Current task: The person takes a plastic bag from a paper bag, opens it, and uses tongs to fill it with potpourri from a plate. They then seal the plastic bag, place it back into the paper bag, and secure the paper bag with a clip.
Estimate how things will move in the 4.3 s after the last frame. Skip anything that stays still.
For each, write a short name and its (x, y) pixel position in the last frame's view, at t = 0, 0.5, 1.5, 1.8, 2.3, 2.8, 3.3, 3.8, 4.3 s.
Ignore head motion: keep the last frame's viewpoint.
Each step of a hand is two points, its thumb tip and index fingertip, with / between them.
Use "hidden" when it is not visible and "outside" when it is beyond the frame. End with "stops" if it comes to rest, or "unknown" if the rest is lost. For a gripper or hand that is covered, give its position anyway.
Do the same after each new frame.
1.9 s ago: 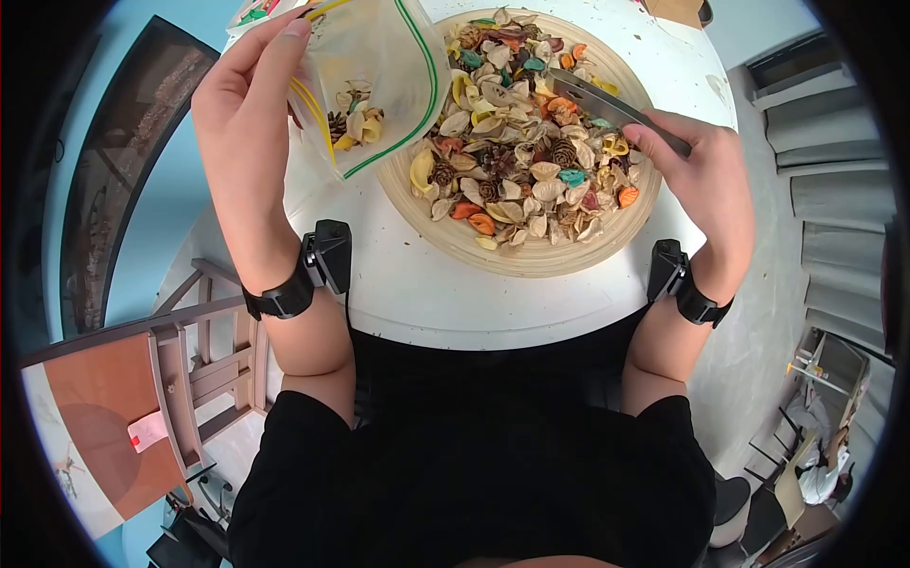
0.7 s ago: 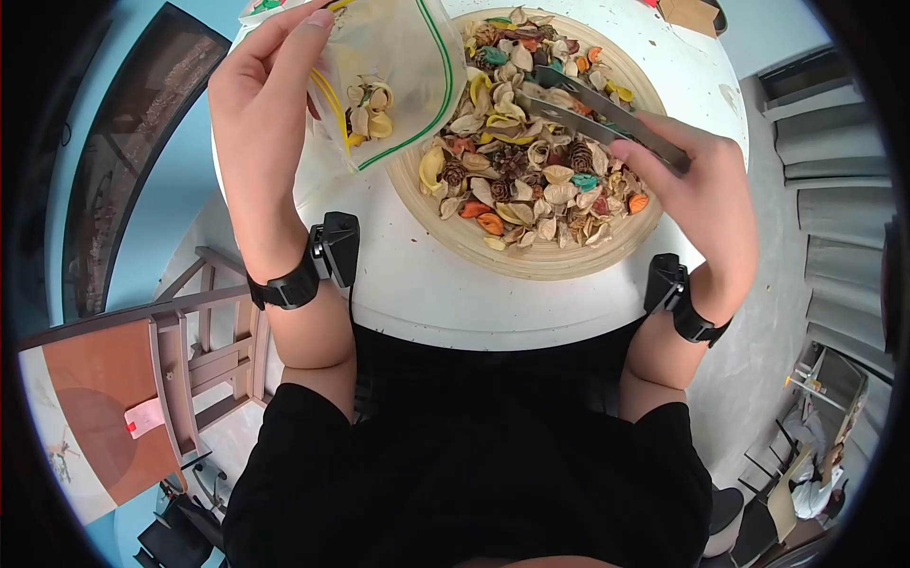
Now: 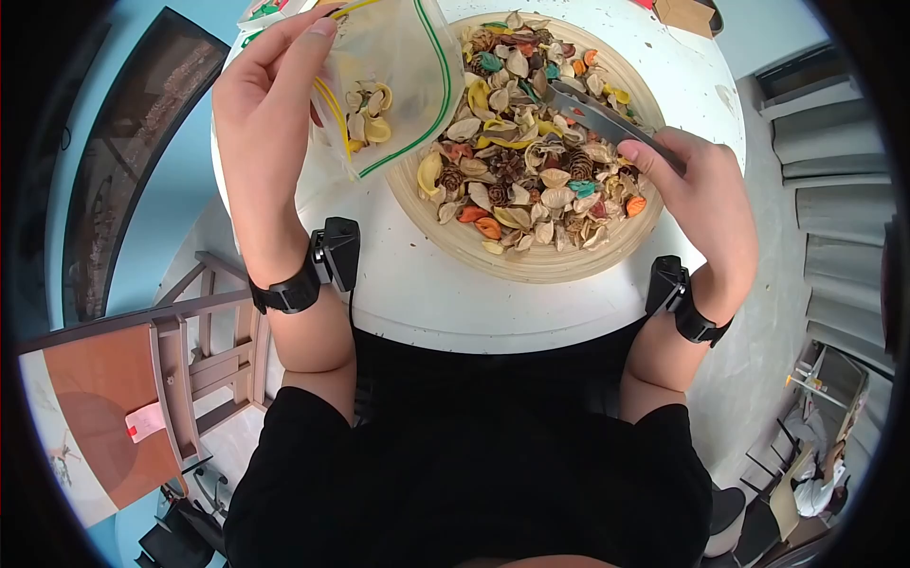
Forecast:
clear zip bag with green and yellow seal: (387, 82) (395, 83) (383, 82) (386, 82) (346, 83) (335, 75) (336, 77) (338, 78) (363, 83)
metal tongs: (611, 124) (586, 76) (560, 92) (544, 75) (553, 95) (617, 30) (655, 87) (664, 176) (681, 145)
left hand: (309, 32)/(317, 19) (328, 31)/(340, 16) (299, 34)/(307, 22) (307, 33)/(321, 18) (248, 44)/(261, 31) (247, 36)/(268, 25) (253, 41)/(281, 34) (254, 37)/(280, 33) (296, 28)/(319, 27)
right hand: (623, 142)/(657, 163) (612, 119)/(635, 130) (582, 119)/(613, 127) (564, 118)/(590, 127) (573, 129)/(609, 122) (637, 52)/(666, 74) (672, 111)/(696, 131) (671, 198)/(697, 207) (699, 177)/(713, 198)

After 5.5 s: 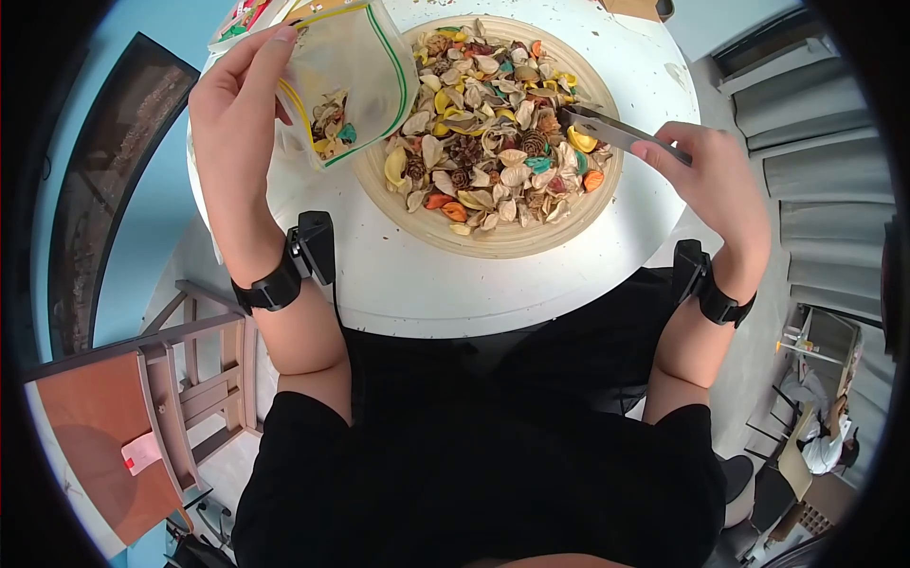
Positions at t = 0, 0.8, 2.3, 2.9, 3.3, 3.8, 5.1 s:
metal tongs: (623, 135) (523, 54) (488, 62) (579, 88) (577, 67) (556, 36) (544, 60)
left hand: (285, 31)/(293, 35) (289, 37)/(299, 32) (298, 35)/(308, 27) (296, 33)/(304, 27) (296, 33)/(305, 28) (296, 36)/(304, 30) (302, 36)/(312, 28)
right hand: (640, 146)/(664, 151) (555, 86)/(577, 78) (512, 84)/(542, 81) (592, 103)/(615, 102) (603, 86)/(624, 84) (580, 67)/(600, 60) (580, 85)/(587, 88)

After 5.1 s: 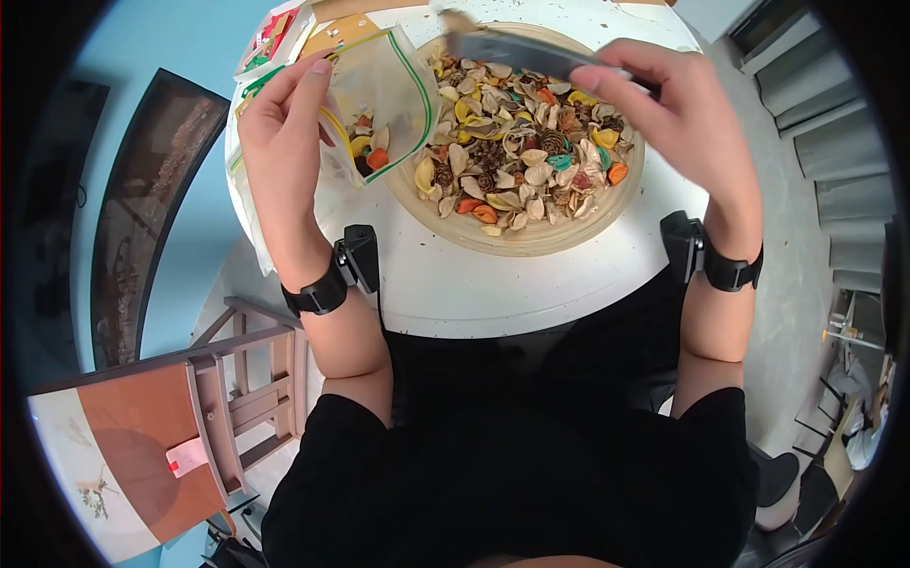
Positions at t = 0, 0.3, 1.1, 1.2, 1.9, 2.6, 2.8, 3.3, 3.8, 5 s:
metal tongs: (543, 60) (537, 32) (582, 81) (579, 81) (576, 54) (544, 72) (550, 80) (558, 69) (514, 46) (561, 49)
right hand: (579, 79)/(590, 80) (575, 60)/(583, 61) (586, 87)/(613, 85) (585, 89)/(611, 82) (599, 67)/(615, 71) (554, 84)/(582, 76) (560, 90)/(584, 81) (573, 79)/(596, 77) (552, 70)/(565, 60) (587, 66)/(602, 71)

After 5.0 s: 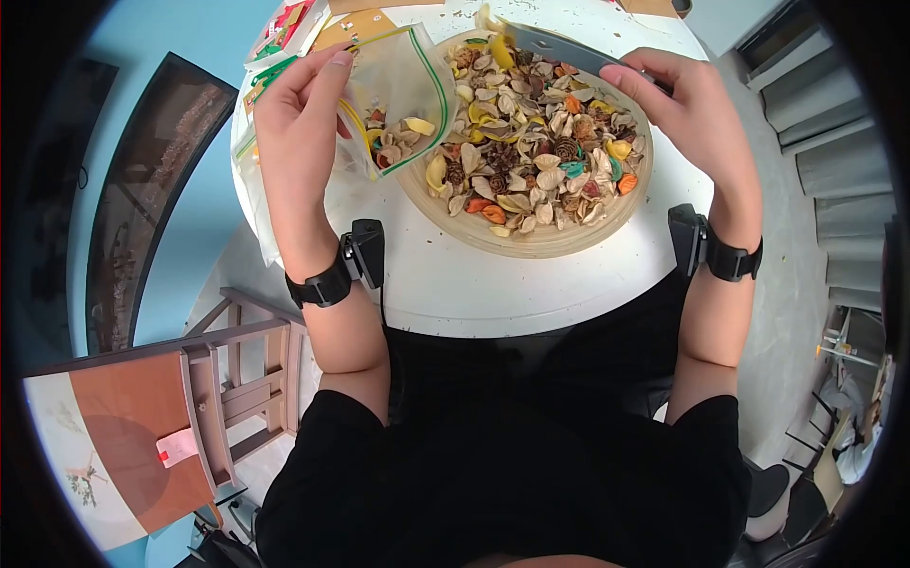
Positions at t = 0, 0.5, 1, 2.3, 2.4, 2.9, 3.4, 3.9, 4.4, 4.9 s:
metal tongs: (580, 57) (518, 84) (606, 90) (554, 67) (528, 88) (555, 52) (600, 110) (582, 99) (505, 98) (541, 53)
right hand: (606, 75)/(618, 81) (548, 105)/(561, 98) (621, 100)/(645, 99) (585, 95)/(594, 83) (561, 107)/(571, 92) (583, 82)/(603, 76) (609, 121)/(641, 121) (600, 106)/(622, 107) (530, 115)/(557, 107) (572, 88)/(592, 81)

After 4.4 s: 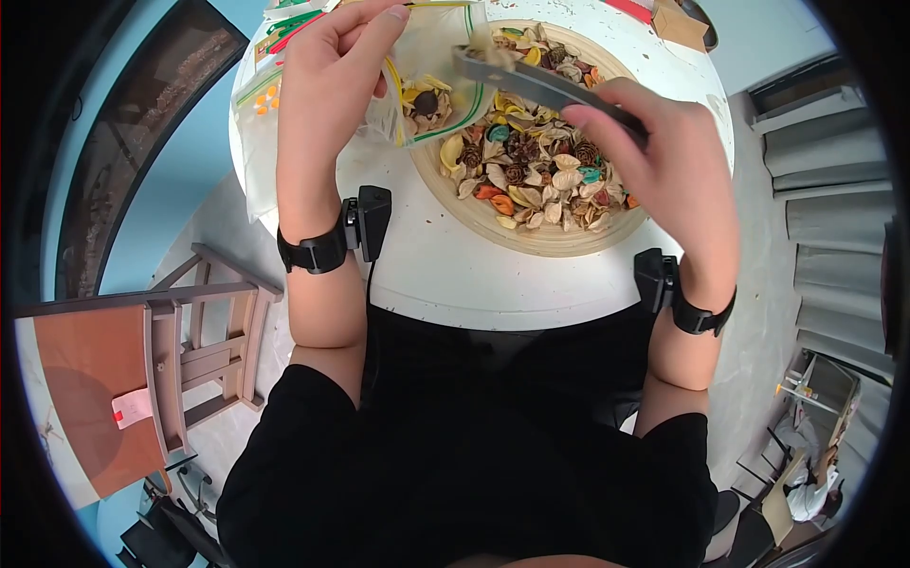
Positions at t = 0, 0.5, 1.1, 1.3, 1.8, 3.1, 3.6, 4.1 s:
metal tongs: (552, 91) (596, 58) (607, 130) (600, 125) (624, 108) (604, 105) (601, 105) (610, 64)
right hand: (576, 113)/(598, 111) (622, 97)/(636, 95) (616, 147)/(641, 134) (612, 140)/(634, 130) (643, 123)/(658, 122) (611, 122)/(636, 111) (613, 115)/(628, 111) (637, 97)/(638, 90)

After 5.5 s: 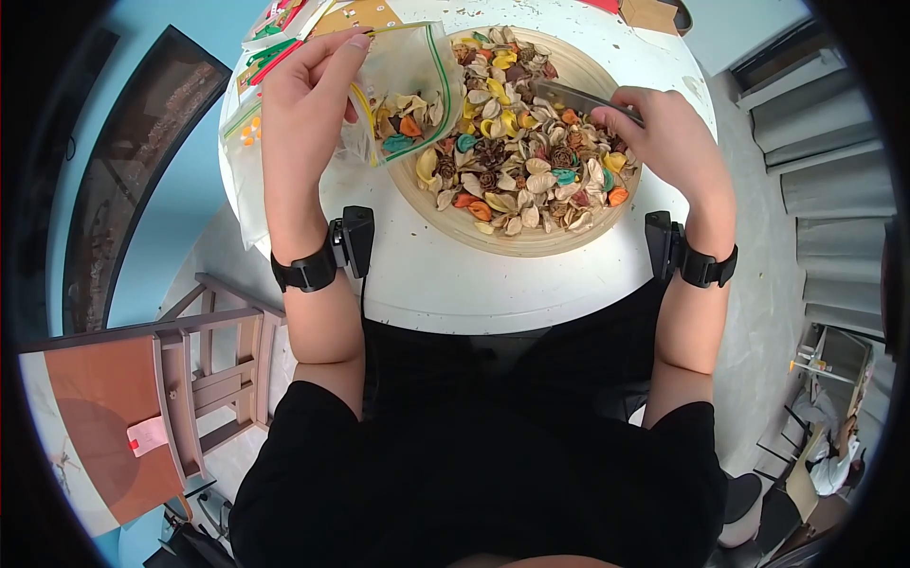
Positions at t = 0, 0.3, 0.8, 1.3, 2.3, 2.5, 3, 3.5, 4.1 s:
metal tongs: (586, 102) (596, 88) (581, 69) (590, 114) (557, 34) (585, 73) (567, 100) (572, 85) (486, 83)
right hand: (598, 113)/(616, 109) (615, 99)/(630, 101) (601, 100)/(618, 94) (602, 127)/(626, 116) (582, 76)/(593, 62) (595, 86)/(620, 89) (574, 113)/(597, 101) (590, 97)/(606, 93) (507, 112)/(531, 95)

